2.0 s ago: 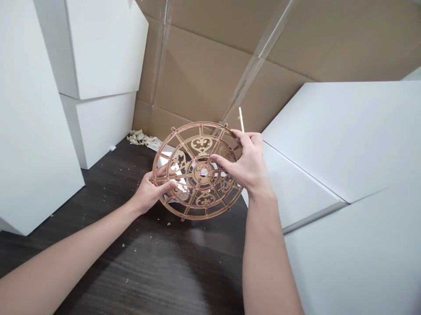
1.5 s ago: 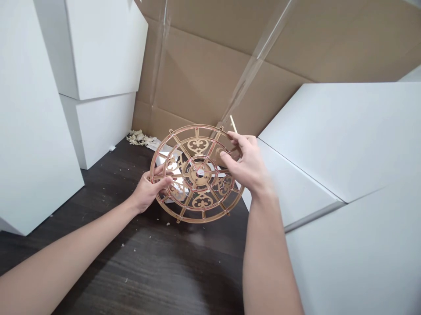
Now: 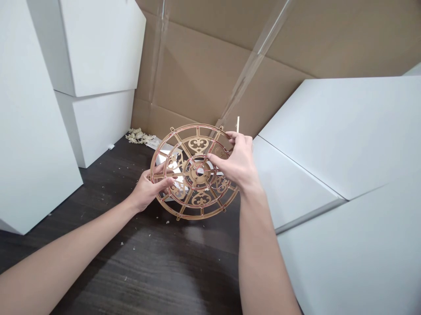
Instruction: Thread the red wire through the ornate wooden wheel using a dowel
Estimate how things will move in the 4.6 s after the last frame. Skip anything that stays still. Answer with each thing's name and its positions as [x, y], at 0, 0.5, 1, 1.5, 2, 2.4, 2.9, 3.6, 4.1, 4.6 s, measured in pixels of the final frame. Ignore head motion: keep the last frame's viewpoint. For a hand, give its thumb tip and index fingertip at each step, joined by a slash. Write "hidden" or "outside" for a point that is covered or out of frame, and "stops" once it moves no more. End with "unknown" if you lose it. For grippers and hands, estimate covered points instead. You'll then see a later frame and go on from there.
thin wooden dowel: [237, 127] [233, 129] [230, 122] [229, 124] [229, 124] [228, 125] [227, 128] [226, 132] [227, 129] [228, 135]
left hand: [176, 180]/[174, 163] [172, 177]/[171, 166] [171, 176]/[171, 164] [172, 178]/[172, 163] [170, 175]/[170, 161] [170, 172]/[170, 161] stops
right hand: [209, 155]/[224, 136] [218, 159]/[227, 127] [216, 164]/[224, 127] [216, 166]/[223, 130] [216, 166]/[220, 132] [215, 166]/[219, 132] [214, 169]/[215, 135] [213, 170]/[211, 141] stops

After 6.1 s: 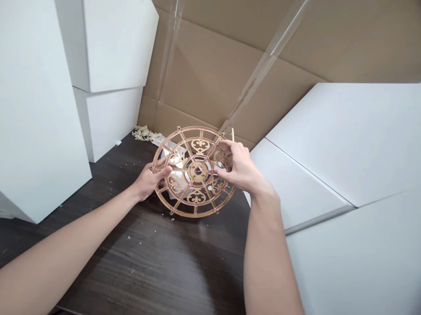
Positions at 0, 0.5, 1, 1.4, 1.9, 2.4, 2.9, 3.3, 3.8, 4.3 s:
thin wooden dowel: [233, 136] [233, 135] [235, 135] [232, 136] [234, 131] [235, 124] [237, 126] [237, 130] [237, 133] [240, 115]
left hand: [174, 167]/[177, 158] [172, 165]/[176, 156] [174, 167]/[178, 157] [173, 166]/[177, 157] [167, 159]/[170, 162] [166, 157]/[168, 163] [157, 152]/[176, 162] [163, 155]/[181, 166] [162, 156]/[181, 162] [159, 154]/[182, 161]
right hand: [216, 169]/[218, 144] [215, 169]/[217, 144] [216, 168]/[219, 145] [214, 169]/[217, 144] [225, 165]/[218, 145] [225, 160]/[223, 138] [221, 161]/[219, 143] [222, 162]/[219, 145] [223, 164]/[221, 146] [266, 145]/[249, 132]

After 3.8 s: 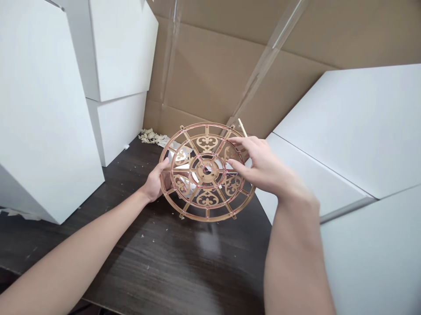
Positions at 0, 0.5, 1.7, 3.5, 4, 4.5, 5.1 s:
ornate wooden wheel with red wire: [207, 170] [211, 174] [208, 174] [209, 177] [204, 178] stops
thin wooden dowel: [243, 129] [245, 111] [197, 175] hidden [189, 169] [186, 172] [226, 125]
right hand: [230, 160]/[227, 143] [273, 139]/[255, 127] [238, 172]/[221, 178] unknown

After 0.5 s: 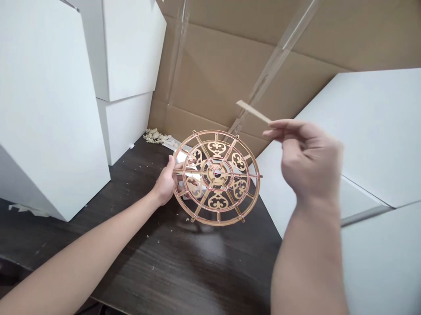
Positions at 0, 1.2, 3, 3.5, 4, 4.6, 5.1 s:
ornate wooden wheel with red wire: [216, 176] [214, 175] [215, 179] [209, 179] [209, 179] [208, 177] [188, 154]
thin wooden dowel: [255, 113] [205, 177] hidden [197, 171] [194, 174] [237, 127] [229, 172]
left hand: [172, 155]/[194, 161] [172, 155]/[193, 164] [174, 155]/[195, 166] [174, 157]/[191, 164] [174, 157]/[190, 163] [169, 156]/[188, 161] [146, 151]/[165, 150]
right hand: [284, 142]/[265, 129] [248, 175]/[230, 181] unknown

